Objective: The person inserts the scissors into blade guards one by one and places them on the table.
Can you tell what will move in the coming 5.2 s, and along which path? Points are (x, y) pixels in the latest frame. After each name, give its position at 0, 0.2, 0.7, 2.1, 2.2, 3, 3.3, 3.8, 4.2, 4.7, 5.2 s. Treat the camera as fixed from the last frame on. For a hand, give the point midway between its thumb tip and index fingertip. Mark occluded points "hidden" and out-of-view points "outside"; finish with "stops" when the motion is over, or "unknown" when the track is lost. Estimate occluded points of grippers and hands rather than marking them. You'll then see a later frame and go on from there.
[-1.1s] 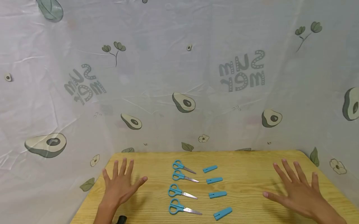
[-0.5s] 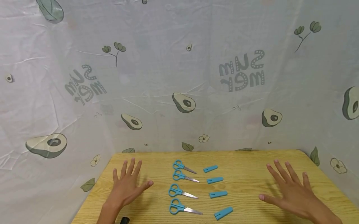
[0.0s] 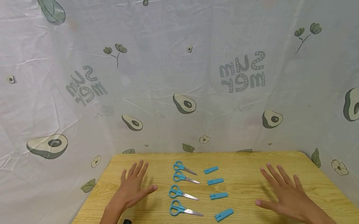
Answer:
left hand: (156, 173) (158, 175) (162, 178) (170, 185) (170, 185) (177, 191) (179, 195) (181, 198) (183, 200) (186, 206) (187, 209)
right hand: (262, 181) (260, 183) (254, 186) (242, 193) (242, 193) (236, 198) (234, 201) (231, 205) (229, 207) (227, 214) (224, 218)

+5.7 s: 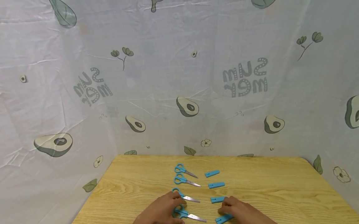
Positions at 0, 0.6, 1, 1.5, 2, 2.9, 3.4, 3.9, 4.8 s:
blue-handled scissors: (187, 215) (189, 218) (187, 217) (186, 212) (189, 207) (186, 187) (189, 185) (190, 187) (191, 188)
blue blade guard: (224, 218) (224, 220) (224, 220) (224, 215) (225, 210) (227, 196) stops
left hand: (189, 215) (189, 218) (188, 216) (188, 214) (191, 208) (188, 187) (191, 184) (191, 186) (193, 189)
right hand: (222, 222) (222, 223) (223, 223) (224, 217) (226, 211) (229, 195) (229, 190) stops

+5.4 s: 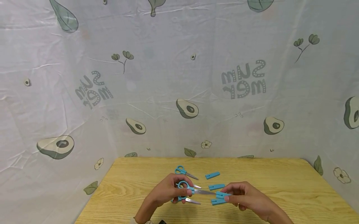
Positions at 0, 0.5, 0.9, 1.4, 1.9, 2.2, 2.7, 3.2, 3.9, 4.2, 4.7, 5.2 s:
blue-handled scissors: (194, 191) (196, 191) (197, 192) (198, 192) (199, 193) (200, 193) (201, 192) (201, 194) stops
blue blade guard: (225, 196) (223, 196) (221, 196) (218, 196) (216, 196) (216, 195) (215, 195) (215, 196) stops
left hand: (196, 191) (197, 191) (199, 191) (200, 192) (201, 192) (202, 192) (203, 192) (203, 194) (204, 195) stops
right hand: (226, 194) (224, 193) (222, 193) (220, 194) (217, 194) (217, 194) (217, 194) (217, 195) stops

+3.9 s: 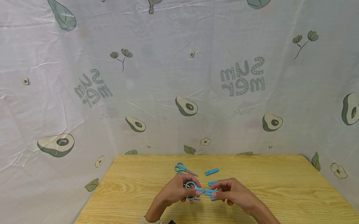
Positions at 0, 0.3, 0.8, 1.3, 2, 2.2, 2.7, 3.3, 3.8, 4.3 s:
blue-handled scissors: (201, 191) (201, 191) (201, 192) (202, 192) (201, 192) (201, 192) (201, 195) (201, 199) (202, 201) (203, 202)
blue blade guard: (213, 193) (212, 193) (212, 193) (212, 194) (211, 194) (211, 194) (210, 197) (210, 201) (211, 203) (213, 205)
left hand: (204, 191) (204, 191) (204, 192) (204, 193) (204, 193) (205, 193) (205, 196) (204, 200) stops
right hand: (215, 190) (214, 190) (214, 191) (213, 191) (213, 192) (213, 192) (211, 195) (212, 200) (214, 201) (217, 203)

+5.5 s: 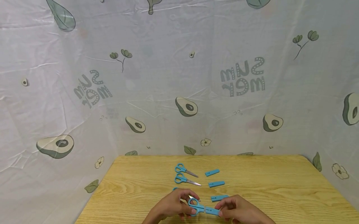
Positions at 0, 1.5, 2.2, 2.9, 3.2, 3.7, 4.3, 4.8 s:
blue-handled scissors: (203, 209) (200, 218) (199, 220) stops
blue blade guard: (213, 212) (212, 218) (213, 221) stops
left hand: (201, 206) (195, 212) (196, 214) (193, 212) (192, 210) (189, 208) (182, 204) (180, 200)
right hand: (221, 211) (224, 216) (224, 218) (227, 216) (232, 216) (237, 215) (236, 211) (237, 206)

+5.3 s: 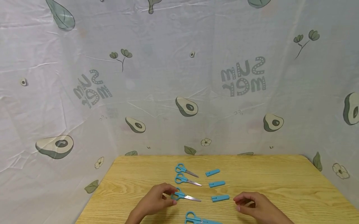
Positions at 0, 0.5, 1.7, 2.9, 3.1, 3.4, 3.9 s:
left hand: (181, 198) (180, 197) (184, 189) (187, 191) (187, 192) (187, 194) (187, 197)
right hand: (239, 204) (237, 202) (231, 189) (226, 191) (225, 193) (224, 196) (222, 199)

